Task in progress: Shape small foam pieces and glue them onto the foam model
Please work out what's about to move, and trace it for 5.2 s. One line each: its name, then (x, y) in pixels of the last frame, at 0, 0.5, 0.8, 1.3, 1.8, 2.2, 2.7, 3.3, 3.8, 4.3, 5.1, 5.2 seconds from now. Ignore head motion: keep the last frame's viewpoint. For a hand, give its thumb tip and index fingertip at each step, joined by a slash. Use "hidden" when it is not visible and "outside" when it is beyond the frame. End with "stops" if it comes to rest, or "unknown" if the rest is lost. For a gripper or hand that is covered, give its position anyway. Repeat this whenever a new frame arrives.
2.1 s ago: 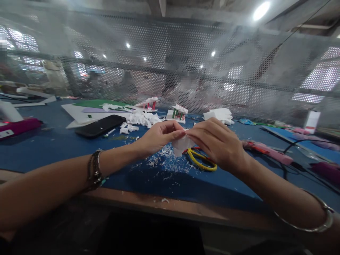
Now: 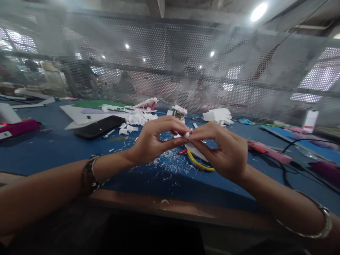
thin white foam sheet piece: (192, 145) (190, 148) (189, 149) (192, 148) (190, 155) (192, 152) (192, 153) (181, 162) (182, 151) (184, 142) (191, 146) (192, 146)
left hand: (188, 142)/(191, 138) (186, 134)/(185, 133) (188, 133)/(185, 132) (189, 133)/(185, 136) (188, 136)/(182, 138) (188, 136)/(182, 137) (190, 142)/(184, 142) (185, 149)/(190, 154) (190, 138)/(195, 139) (190, 132)/(191, 129) (188, 135)/(185, 125) (188, 135)/(183, 126)
right hand: (192, 141)/(191, 144) (190, 140)/(190, 135) (188, 139)/(183, 135) (195, 136)/(187, 137) (191, 142)/(185, 137) (190, 138)/(184, 136) (191, 142)/(190, 143) (190, 142)/(192, 145) (197, 142)/(191, 141) (196, 134)/(196, 139) (193, 140)/(192, 138) (194, 140)/(191, 142)

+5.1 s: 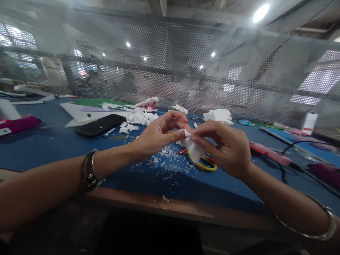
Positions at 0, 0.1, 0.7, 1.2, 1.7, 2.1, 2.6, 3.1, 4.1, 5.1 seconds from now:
thin white foam sheet piece: (192, 146) (193, 146) (190, 146) (188, 147) (186, 148) (192, 145) (197, 156) (190, 158) (190, 140) (185, 144)
left hand: (190, 135)/(186, 125) (189, 135)/(184, 126) (191, 135)/(193, 132) (192, 135)/(190, 139) (190, 140)/(196, 139) (187, 137)/(191, 136) (190, 142)/(187, 142) (190, 138)/(185, 134) (187, 128)/(187, 126) (185, 135)/(182, 133)
right hand: (194, 139)/(193, 138) (195, 140)/(192, 141) (195, 138)/(195, 141) (198, 146)/(192, 145) (205, 148)/(193, 147) (201, 146)/(191, 146) (192, 143)/(196, 144) (188, 146)/(191, 146) (197, 132)/(194, 126) (189, 135)/(193, 123)

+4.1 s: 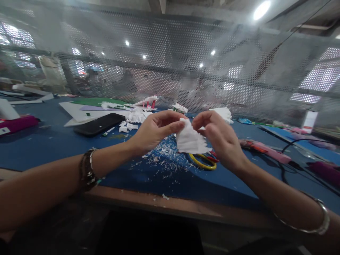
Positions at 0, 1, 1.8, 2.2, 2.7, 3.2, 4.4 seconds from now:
thin white foam sheet piece: (189, 139) (185, 142) (185, 147) (183, 151) (189, 149) (186, 145) (189, 138)
left hand: (187, 127)/(187, 124) (184, 134)/(182, 132) (184, 133)/(184, 136) (184, 137)/(185, 139) (186, 138)/(190, 138) (190, 138)/(189, 135) (186, 136)/(190, 133)
right hand: (197, 131)/(194, 125) (188, 133)/(193, 122) (188, 139)/(185, 135) (191, 138)/(186, 139) (188, 136)/(188, 138) (191, 134)/(190, 136) (194, 135)/(195, 138)

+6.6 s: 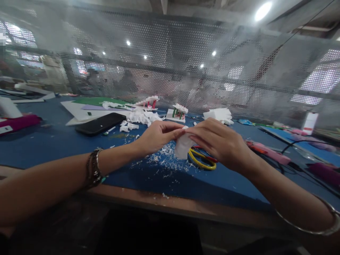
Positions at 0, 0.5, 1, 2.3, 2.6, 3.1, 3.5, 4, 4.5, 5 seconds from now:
thin white foam sheet piece: (183, 145) (184, 151) (187, 148) (188, 148) (188, 147) (191, 140) (186, 141) (183, 149) (184, 153) (188, 147)
left hand: (185, 133)/(191, 132) (188, 138)/(195, 140) (189, 137)/(195, 135) (190, 139)/(193, 141) (193, 138)/(187, 129) (188, 143)/(194, 140) (190, 134)/(189, 134) (189, 137)/(185, 138) (186, 141)/(184, 144) (189, 138)/(190, 140)
right hand: (194, 139)/(185, 136) (191, 138)/(188, 140) (193, 135)/(197, 142) (196, 139)/(197, 146) (196, 144)/(196, 150) (195, 144)/(192, 146) (191, 140)/(194, 137) (193, 142)/(189, 141) (192, 144)/(189, 144) (192, 137)/(193, 140)

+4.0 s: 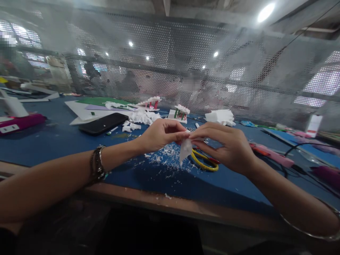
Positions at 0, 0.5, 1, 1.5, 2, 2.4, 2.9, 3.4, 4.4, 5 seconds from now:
thin white foam sheet piece: (185, 149) (187, 154) (191, 148) (192, 146) (188, 139) (188, 137) (190, 140) (186, 146) (189, 145) (190, 143)
left hand: (191, 138)/(187, 139) (188, 142)/(186, 145) (191, 140)/(192, 141) (192, 140)/(193, 139) (188, 134)/(194, 132) (190, 133)/(190, 132) (191, 137)/(195, 135) (191, 136)/(193, 138) (192, 138)/(194, 139) (192, 141)/(194, 142)
right hand: (195, 143)/(191, 142) (194, 145)/(191, 145) (194, 138)/(195, 141) (195, 135)/(197, 138) (195, 135)/(197, 136) (196, 137)/(196, 138) (196, 137)/(196, 139) (199, 141)/(190, 138) (195, 137)/(197, 141) (193, 138)/(198, 143)

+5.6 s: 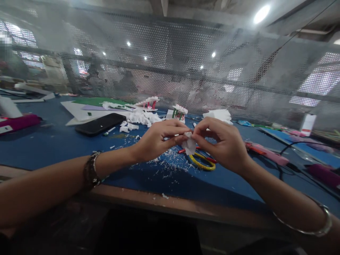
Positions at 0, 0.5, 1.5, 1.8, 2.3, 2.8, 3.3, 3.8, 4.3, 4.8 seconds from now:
thin white foam sheet piece: (189, 144) (187, 142) (188, 147) (185, 140) (179, 126) (186, 135) (187, 136) (186, 135) (185, 134) (182, 135)
pink hot glue gun: (264, 152) (264, 152) (253, 142) (252, 141) (230, 106) (222, 107) (223, 108) (223, 108) (223, 108) (244, 123)
left hand: (187, 139)/(193, 141) (184, 148)/(188, 147) (183, 146)/(186, 144) (178, 139)/(183, 138) (177, 131)/(180, 126) (181, 138)/(182, 134) (181, 139)/(185, 135) (181, 138)/(185, 133) (180, 137)/(184, 131) (182, 131)/(183, 129)
right hand: (193, 136)/(196, 140) (192, 144)/(193, 146) unknown

